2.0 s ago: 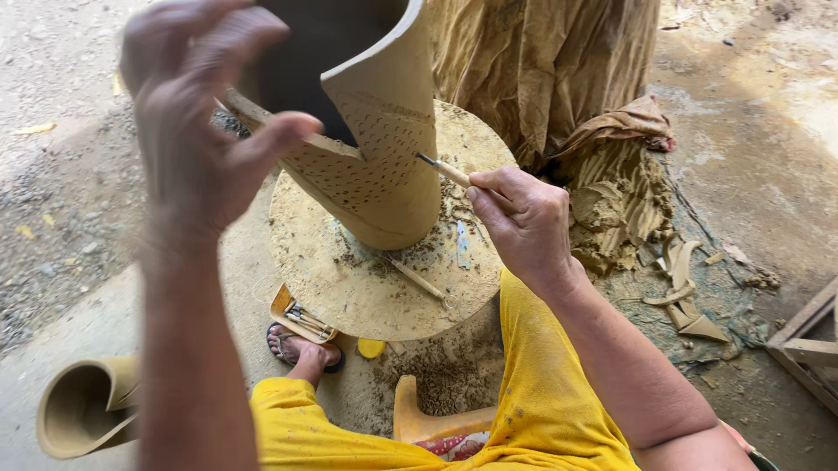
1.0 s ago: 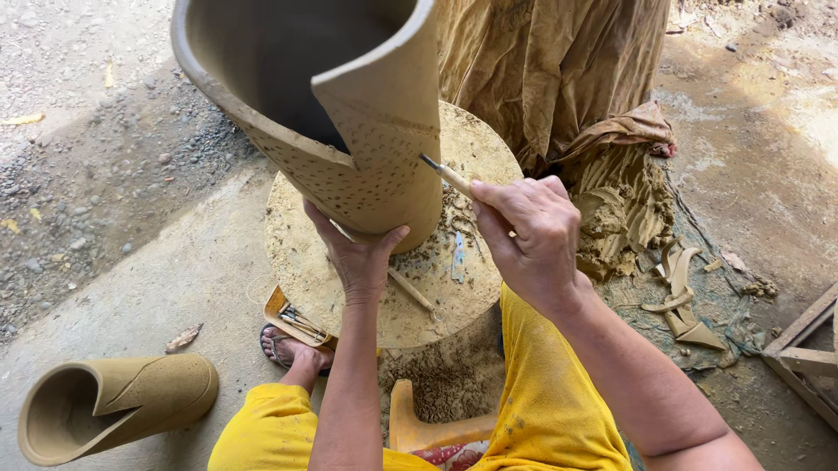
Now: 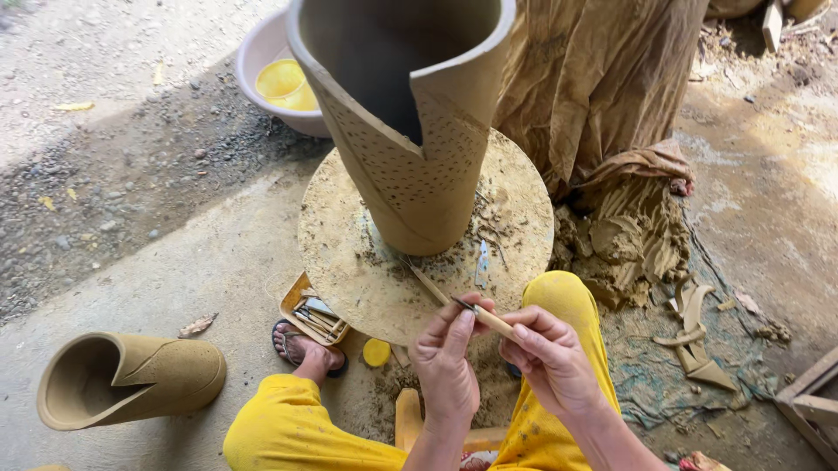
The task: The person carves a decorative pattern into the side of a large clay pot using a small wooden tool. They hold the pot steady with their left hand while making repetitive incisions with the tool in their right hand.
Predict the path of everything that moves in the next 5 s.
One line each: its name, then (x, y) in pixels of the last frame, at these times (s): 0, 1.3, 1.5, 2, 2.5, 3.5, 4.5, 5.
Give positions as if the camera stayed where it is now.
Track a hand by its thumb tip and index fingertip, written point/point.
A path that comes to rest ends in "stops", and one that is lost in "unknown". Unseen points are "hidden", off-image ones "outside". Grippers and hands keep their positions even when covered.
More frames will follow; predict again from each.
tall clay pot with dotted pattern: (406, 118) (386, 120) (390, 121) (390, 121) (390, 120) (391, 121) (379, 125) (376, 126)
wooden-handled carving tool with metal tip: (495, 322) (503, 201) (499, 197) (488, 199) (488, 196) (488, 194) (487, 202) (486, 208)
left hand: (465, 313)/(471, 296) (374, 313)/(322, 307) (373, 296)/(315, 291) (323, 180)/(244, 135) (355, 132)/(246, 81) (362, 140)/(245, 80) (343, 145)/(236, 67) (331, 139)/(241, 60)
right hand: (521, 328)/(509, 324) (519, 219)/(519, 208) (515, 216)/(518, 205) (504, 223)/(510, 210) (502, 217)/(506, 209) (512, 220)/(513, 216) (506, 224)/(509, 216) (500, 228)/(505, 221)

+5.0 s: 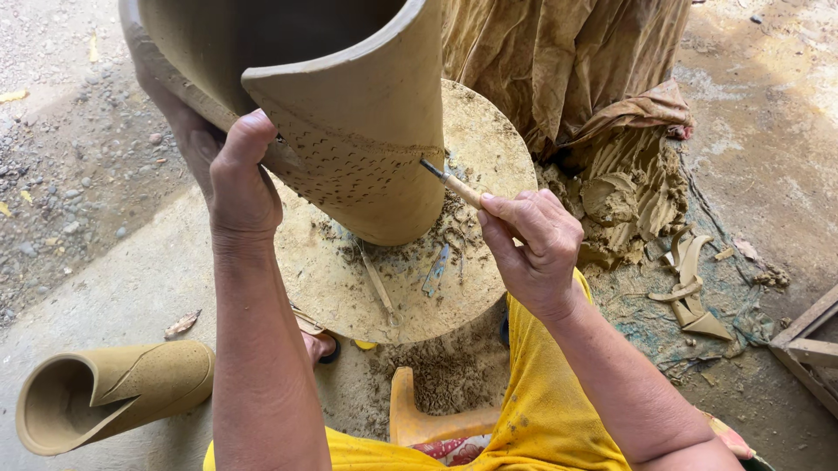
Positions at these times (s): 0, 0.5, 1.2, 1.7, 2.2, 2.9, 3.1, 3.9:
tall clay pot with dotted pattern: (325, 105) (324, 103) (319, 106) (317, 108) (313, 105) (307, 108) stops
wooden-handled carving tool with metal tip: (461, 188) (453, 191) (455, 196) (456, 200) (461, 202) (453, 204) (451, 203) (466, 213)
left hand: (271, 128)/(148, 38) (265, 125)/(154, 29) (255, 124)/(157, 27) (251, 127)/(138, 27) (241, 126)/(132, 31) (229, 132)/(126, 24) (232, 134)/(135, 25) (227, 123)/(176, 16)
right hand: (478, 209)/(483, 202) (472, 215)/(478, 210) (473, 217)/(476, 209) (472, 220)/(477, 213) (477, 221)/(483, 215) (471, 224)/(477, 220) (468, 224)/(474, 222) (480, 231)/(483, 226)

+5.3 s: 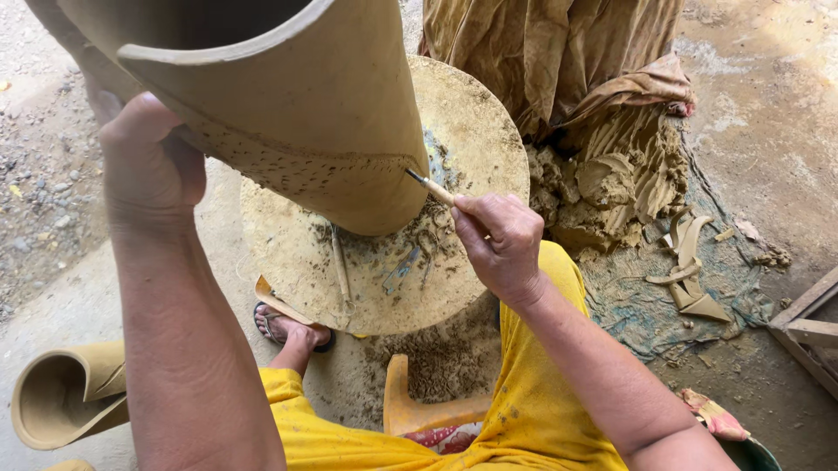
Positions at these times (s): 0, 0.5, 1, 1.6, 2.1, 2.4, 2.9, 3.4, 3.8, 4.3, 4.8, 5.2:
tall clay pot with dotted pattern: (272, 99) (272, 100) (268, 102) (268, 108) (267, 106) (269, 109) (271, 110) (273, 117) (274, 120) (274, 119) (273, 118) (277, 127)
wooden-handled carving tool with metal tip: (441, 194) (443, 197) (444, 204) (443, 206) (447, 210) (441, 207) (438, 212) (444, 208) (435, 207) (438, 211) (435, 215) (434, 216)
left hand: (188, 108)/outside (182, 98)/outside (167, 97)/(169, 28) (171, 101)/(166, 16) (165, 96)/(155, 15) (165, 103)/(154, 20) (154, 93)/(162, 53) (157, 102)/(159, 33) (147, 95)/(166, 51) (128, 95)/(154, 73) (122, 93)/(141, 62) (130, 92)/(150, 64)
right hand: (455, 201)/(456, 202) (457, 209)/(460, 205) (459, 219)/(461, 216) (458, 221)/(460, 220) (464, 220)/(464, 219) (453, 220)/(453, 218) (451, 223)/(450, 226) (456, 224)/(448, 210) (444, 221)/(437, 207) (449, 224)/(438, 213) (447, 229)/(436, 214) (442, 229)/(434, 217)

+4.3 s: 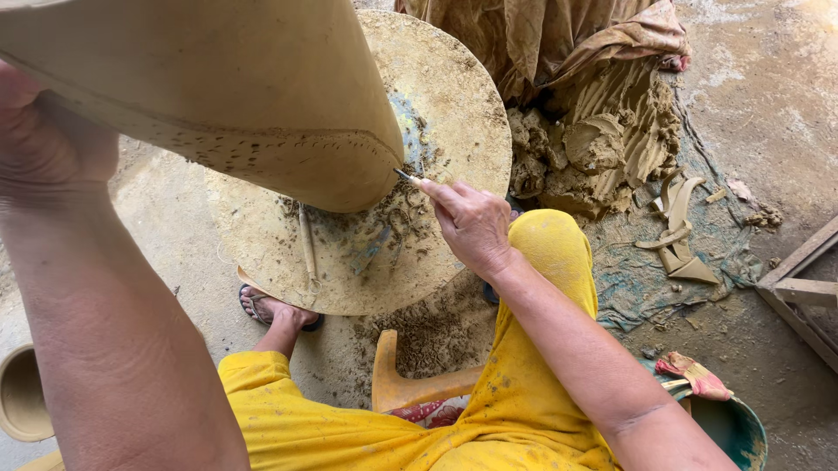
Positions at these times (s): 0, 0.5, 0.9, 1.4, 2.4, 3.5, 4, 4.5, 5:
tall clay pot with dotted pattern: (229, 89) (231, 89) (236, 98) (237, 98) (236, 94) (234, 92) (233, 90) (241, 100) (242, 98)
left hand: (54, 67)/(82, 41) (51, 65)/(70, 29) (61, 64)/(81, 30) (71, 68)/(89, 34) (76, 63)/(96, 31) (74, 51)/(92, 26) (36, 47)/(78, 2) (9, 44)/outside (17, 44)/outside

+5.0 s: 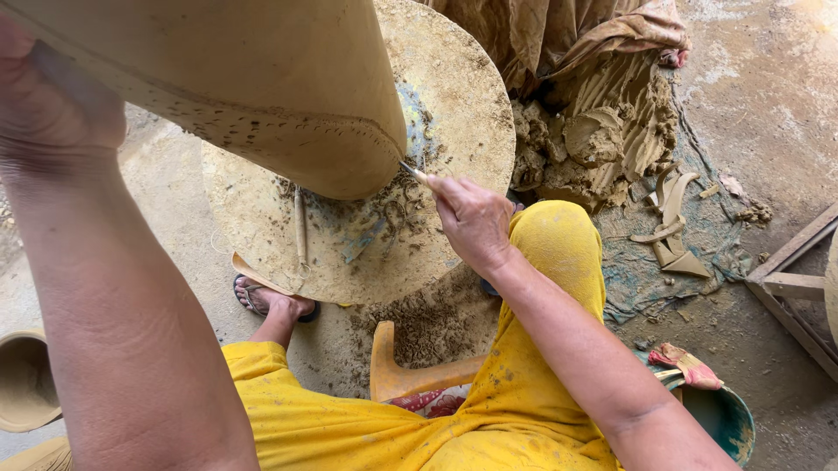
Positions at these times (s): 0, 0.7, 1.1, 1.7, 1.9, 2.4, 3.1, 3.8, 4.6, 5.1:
tall clay pot with dotted pattern: (244, 81) (247, 89) (247, 88) (248, 87) (252, 87) (258, 82) (256, 78) (257, 69) (267, 69) (268, 62)
wooden-handled carving tool with metal tip: (423, 177) (419, 185) (422, 186) (417, 186) (415, 184) (417, 177) (420, 169) (419, 165) (422, 158) (421, 153)
left hand: (11, 14)/outside (43, 36)/(79, 1) (54, 40)/(88, 15) (75, 37)/(102, 30) (75, 35)/(103, 32) (81, 22)/(99, 29) (87, 21)/(100, 29) (105, 20)/outside (130, 26)/outside (136, 23)/outside
right hand: (431, 187)/(425, 179) (429, 193)/(421, 185) (429, 192)/(423, 186) (428, 196)/(422, 192) (423, 193)/(418, 187) (426, 185)/(422, 180) (428, 178)/(427, 174) (432, 177)/(427, 174) (432, 167)/(432, 165) (431, 164)/(431, 163)

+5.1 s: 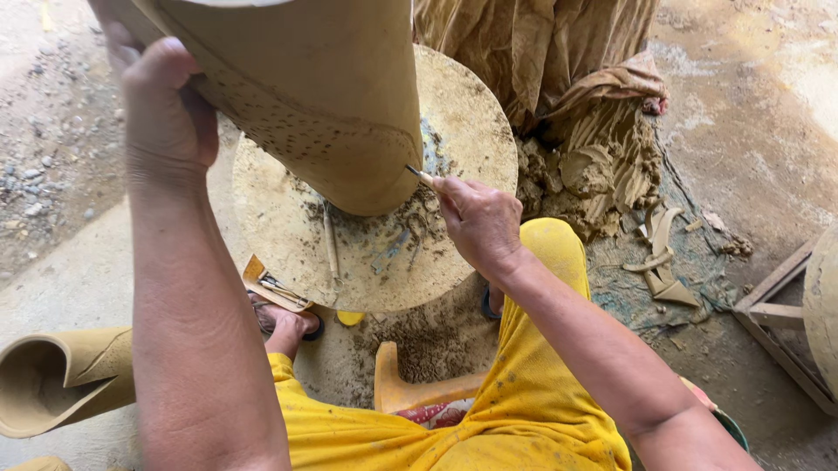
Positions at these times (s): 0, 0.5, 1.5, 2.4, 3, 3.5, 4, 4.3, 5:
tall clay pot with dotted pattern: (304, 92) (306, 90) (314, 96) (318, 89) (322, 87) (320, 85) (323, 77) (324, 76) (333, 73)
wooden-handled carving tool with metal tip: (429, 179) (431, 172) (435, 178) (439, 166) (438, 165) (436, 153) (437, 149) (435, 146) (430, 136)
left hand: (200, 55)/outside (206, 56)/outside (203, 57)/outside (221, 65)/outside (235, 68)/outside (243, 62)/outside (249, 63)/outside (254, 69)/outside (267, 65)/outside
right hand: (438, 189)/(438, 188) (442, 181)/(439, 178) (443, 185)/(443, 184) (447, 171)/(445, 170) (445, 171)/(448, 169) (446, 165)/(444, 158) (452, 158)/(451, 155) (453, 158)/(452, 155) (444, 150)/(447, 150)

